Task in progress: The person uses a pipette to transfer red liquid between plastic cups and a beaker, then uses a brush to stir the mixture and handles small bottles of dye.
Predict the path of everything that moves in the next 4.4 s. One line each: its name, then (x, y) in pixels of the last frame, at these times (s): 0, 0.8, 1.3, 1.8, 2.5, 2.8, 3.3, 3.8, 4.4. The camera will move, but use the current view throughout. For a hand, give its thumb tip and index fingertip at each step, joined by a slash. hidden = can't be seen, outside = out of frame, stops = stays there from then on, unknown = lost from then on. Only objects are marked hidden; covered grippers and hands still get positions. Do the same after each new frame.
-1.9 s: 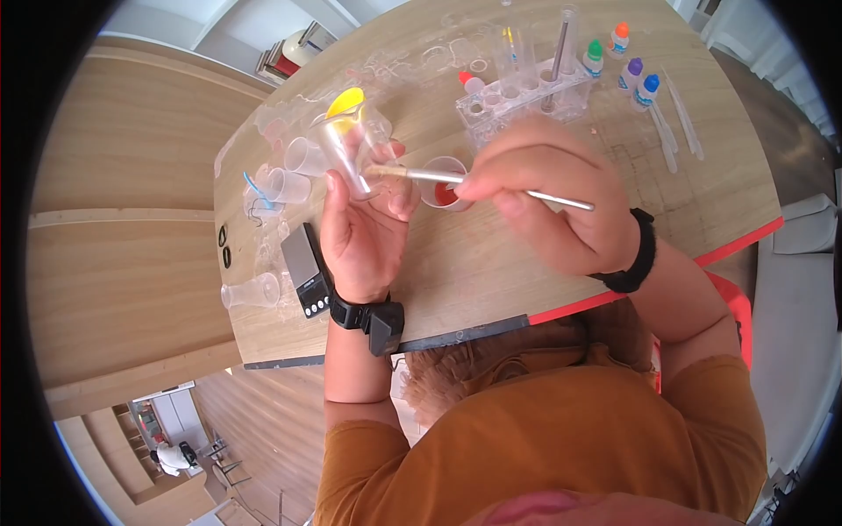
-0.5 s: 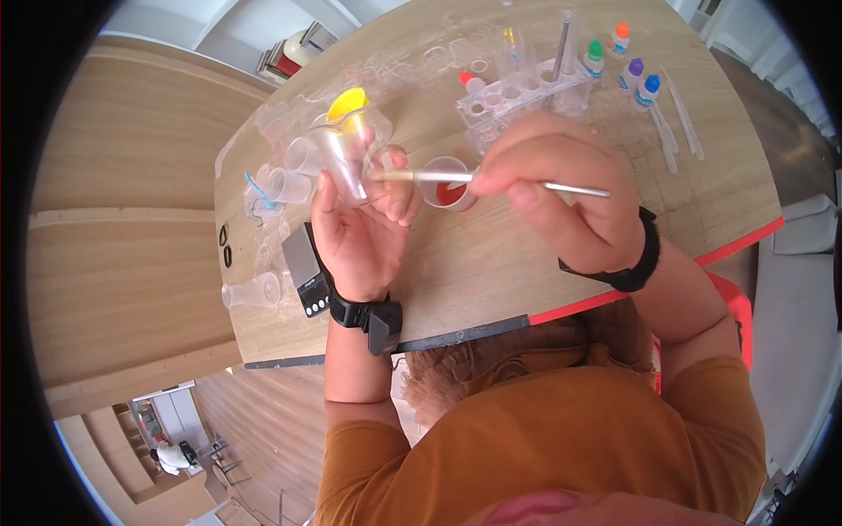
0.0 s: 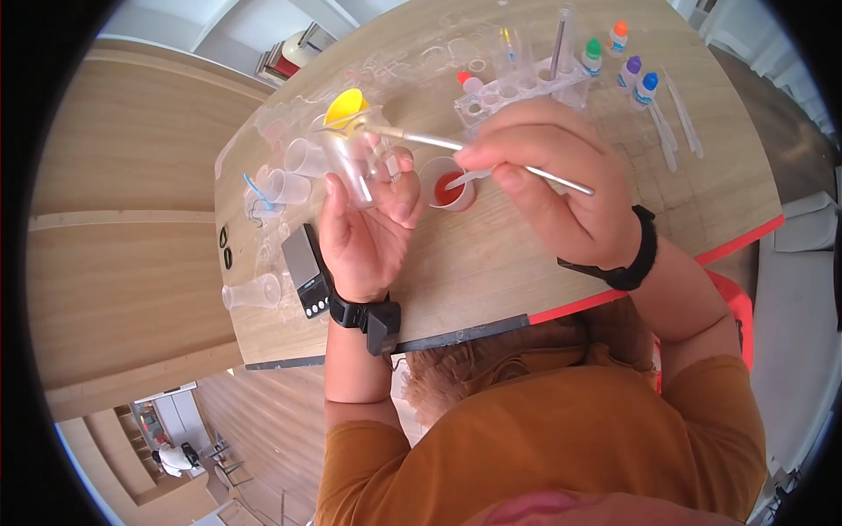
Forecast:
clear beaker: (358, 158) (359, 159) (364, 154) (364, 158) (348, 155) (341, 150) (359, 162) (373, 159) (314, 142)
silver-handled brush: (474, 153) (482, 140) (476, 158) (478, 149) (467, 208) (478, 216) (506, 152) (490, 148) (508, 115)
left hand: (311, 175)/(368, 125) (314, 176)/(368, 123) (317, 176)/(357, 128) (315, 174)/(360, 126) (297, 180)/(352, 122) (294, 181)/(348, 134) (289, 187)/(342, 134) (292, 196)/(343, 135) (344, 175)/(317, 135)
right hand: (488, 178)/(473, 171) (498, 164)/(481, 160) (487, 180)/(467, 174) (495, 172)/(469, 165) (484, 216)/(466, 221) (482, 220)/(468, 228) (523, 164)/(505, 160) (500, 164)/(484, 159) (552, 135)/(523, 129)

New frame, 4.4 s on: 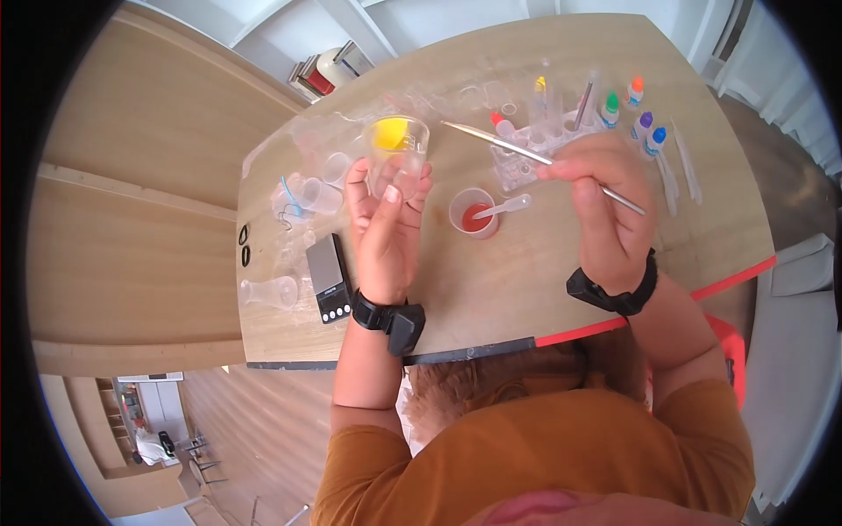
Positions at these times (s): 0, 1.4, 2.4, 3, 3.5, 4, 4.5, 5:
clear beaker: (396, 158) (373, 225) (383, 229) (388, 224) (400, 221) stops
silver-handled brush: (543, 160) (507, 261) (520, 244) (511, 230) (535, 214) (551, 164) (541, 185) (526, 197)
left hand: (394, 191)/(371, 152) (397, 236)/(362, 216) (408, 238)/(378, 218) (415, 239)/(367, 212) (378, 231)/(319, 206) (416, 179)/(400, 141) (387, 180)/(385, 150) (417, 171)/(420, 160)
right hand: (575, 179)/(554, 173) (524, 273)/(512, 272) (524, 257)/(514, 253) (520, 240)/(507, 238) (545, 220)/(525, 219) (562, 200)/(538, 179) (548, 217)/(526, 200) (529, 226)/(516, 211)

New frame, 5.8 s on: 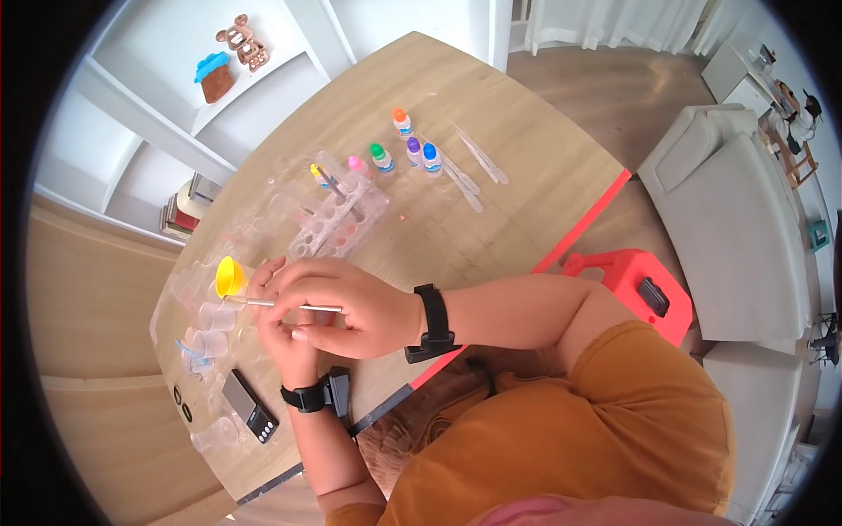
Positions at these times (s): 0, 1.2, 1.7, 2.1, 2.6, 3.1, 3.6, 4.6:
silver-handled brush: (280, 304) (306, 262) (332, 289) (331, 257) (359, 192) (354, 194) (313, 208) (255, 238)
left hand: (313, 289)/(298, 270) (272, 288)/(268, 273) (213, 331)/(206, 311) (248, 332)/(249, 314) (241, 319)/(244, 305) (240, 315)/(242, 303) (241, 314)/(242, 301) (250, 306)/(243, 295)
right hand: (303, 332)/(275, 319) (307, 281)/(287, 281) (299, 305)/(302, 314) (307, 265)/(302, 280) (334, 195)/(333, 200) (336, 204)/(339, 205) (282, 230)/(295, 224) (415, 126)/(414, 105)

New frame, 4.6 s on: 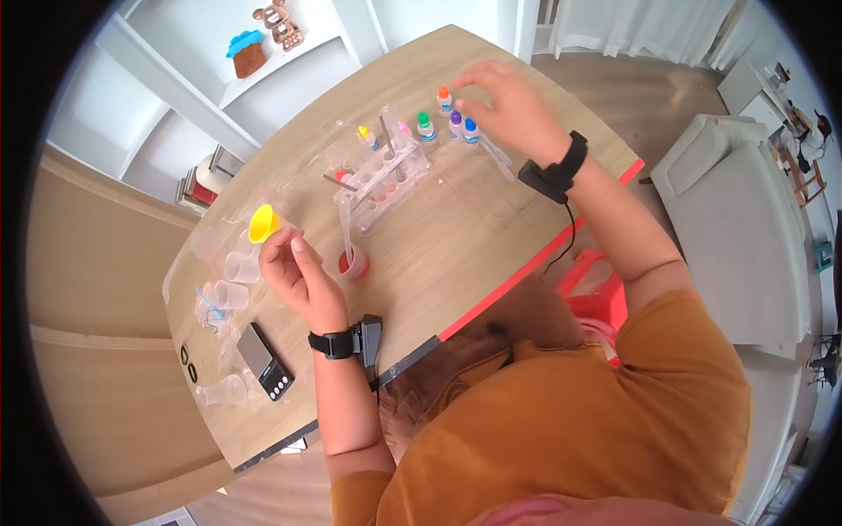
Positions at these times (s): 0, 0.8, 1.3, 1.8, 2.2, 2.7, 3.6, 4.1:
clear test tube rack: (384, 184) (384, 184) (379, 187) (348, 189) (331, 188) stops
red-capped dropper bottle: (345, 179) (345, 179) (345, 179) (345, 179) (345, 179) (345, 179) (320, 82) (336, 219)
left hand: (294, 240)/(288, 229) (357, 231)/(306, 199) (363, 230)/(309, 197) (346, 222)/(292, 204) (340, 222)/(289, 206) (339, 257)/(321, 245) (383, 270)/(376, 242) (323, 240)/(321, 220)
right hand: (465, 97)/(464, 80) (419, 151)/(379, 103) (414, 161)/(396, 136) (377, 172)/(363, 139) (385, 134)/(355, 115) (342, 160)/(325, 154) (358, 83)/(355, 71) (364, 218)/(354, 205)

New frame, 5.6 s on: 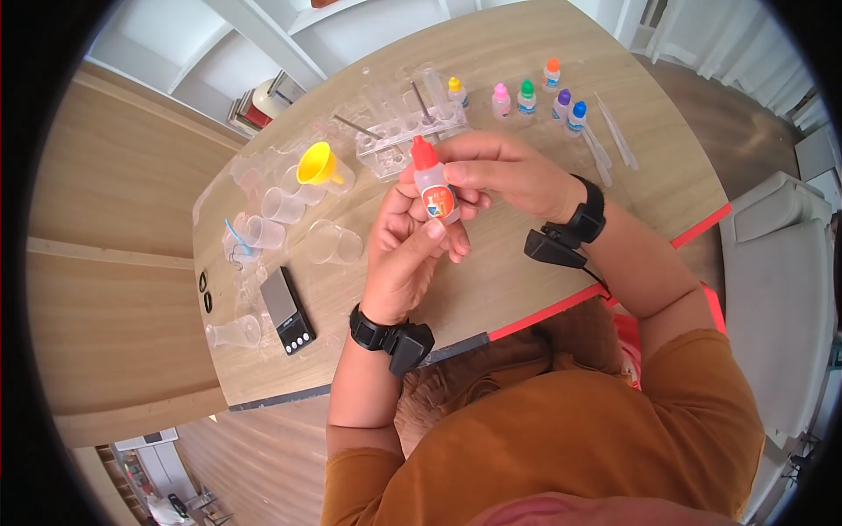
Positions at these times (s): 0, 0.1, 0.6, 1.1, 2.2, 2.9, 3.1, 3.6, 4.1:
left hand: (434, 220)/(440, 175) (435, 220)/(441, 172) (438, 222)/(441, 170) (407, 209)/(447, 186) (424, 217)/(442, 176) (417, 213)/(446, 180) (414, 213)/(448, 180) (421, 218)/(442, 175) (420, 216)/(449, 179)

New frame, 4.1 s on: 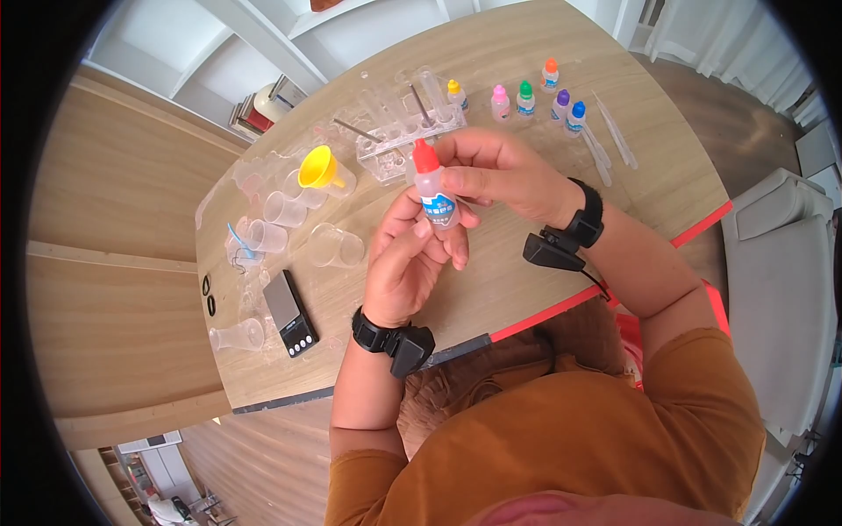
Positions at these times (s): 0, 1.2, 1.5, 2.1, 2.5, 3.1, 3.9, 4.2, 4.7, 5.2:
red-capped dropper bottle: (434, 187) (612, 64) (581, 59) (569, 49) stops
orange-capped dropper bottle: (550, 74) (550, 74) (550, 74) (550, 74) (550, 74) (554, 52) (466, 192) (467, 193) (466, 193) (472, 199)
left hand: (419, 219)/(448, 181) (450, 232)/(465, 190) (463, 237)/(476, 197) (475, 248)/(487, 206) (479, 251)/(492, 210) (483, 255)/(496, 212) (451, 212)/(475, 200) (457, 218)/(474, 196) (466, 228)/(473, 199) (471, 229)/(482, 196)
right hand: (440, 175)/(415, 172) (605, 75)/(604, 57) (580, 68)/(570, 55) (564, 56)/(551, 29) (563, 54)/(554, 25) (552, 67)/(548, 49) (485, 186)/(450, 172) (484, 184)/(450, 174) (478, 183)/(454, 179) (480, 190)/(456, 180)

